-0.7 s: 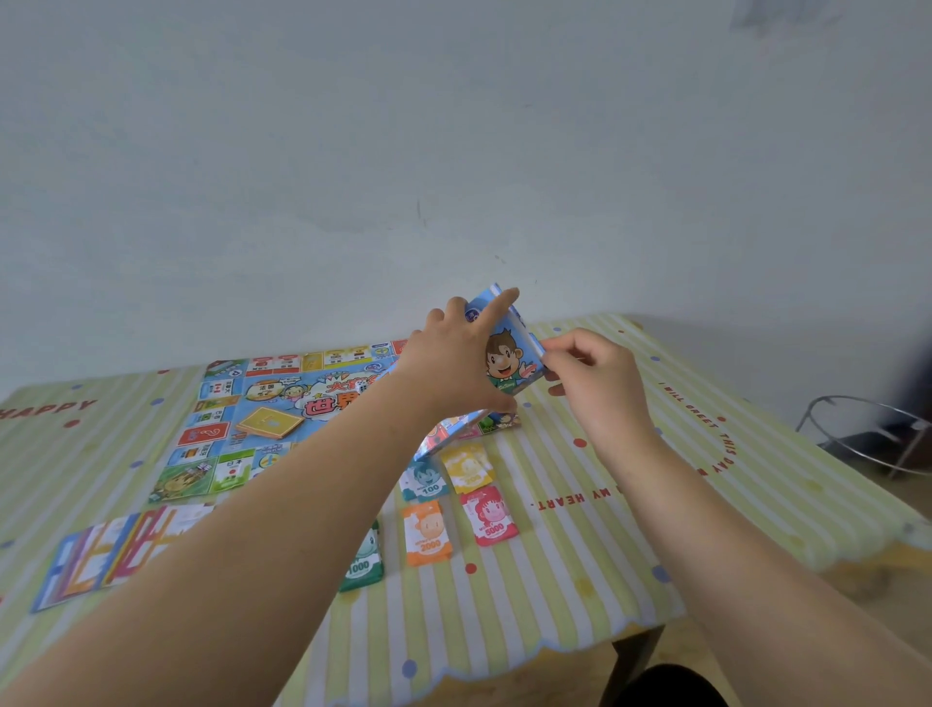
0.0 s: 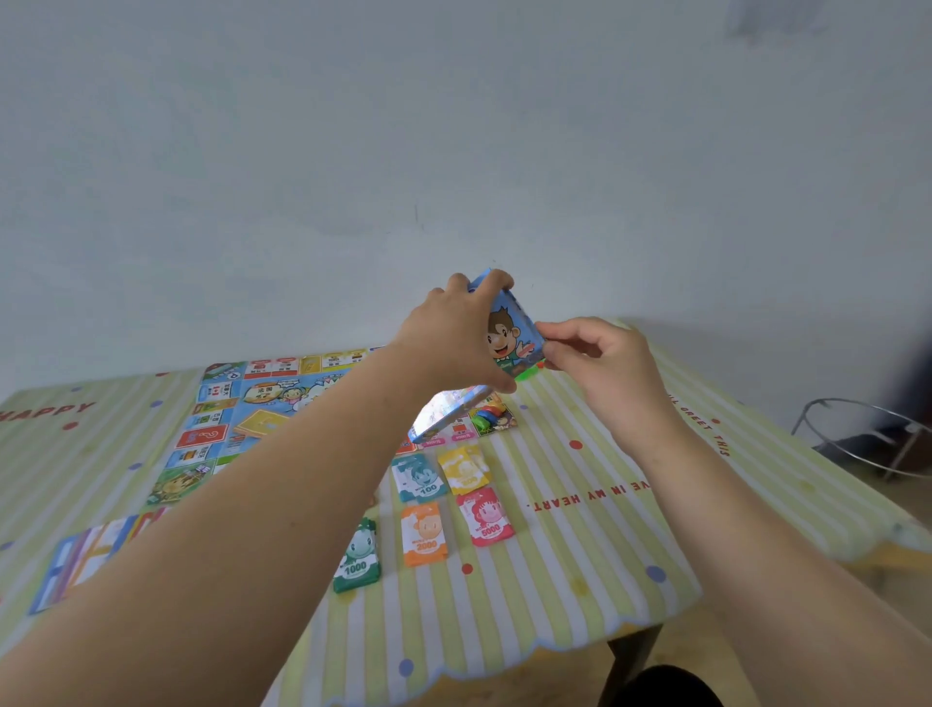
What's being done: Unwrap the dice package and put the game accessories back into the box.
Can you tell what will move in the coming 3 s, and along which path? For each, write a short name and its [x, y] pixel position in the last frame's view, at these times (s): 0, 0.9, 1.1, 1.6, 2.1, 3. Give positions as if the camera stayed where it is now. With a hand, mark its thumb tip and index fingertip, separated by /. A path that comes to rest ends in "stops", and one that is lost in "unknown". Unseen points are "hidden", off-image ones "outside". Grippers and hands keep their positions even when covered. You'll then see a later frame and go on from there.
blue board game box: [473, 361] [473, 348] [474, 351] [476, 358] [481, 348] [569, 308]
left hand: [514, 388]/[508, 286] [511, 389]/[531, 279] [509, 395]/[532, 283] [514, 400]/[532, 298] [523, 389]/[539, 281] [514, 317]/[514, 310]
right hand: [544, 346]/[535, 328] [567, 359]/[543, 328] [562, 355]/[547, 337] [571, 361]/[547, 344] [548, 351]/[551, 335] [623, 311]/[628, 309]

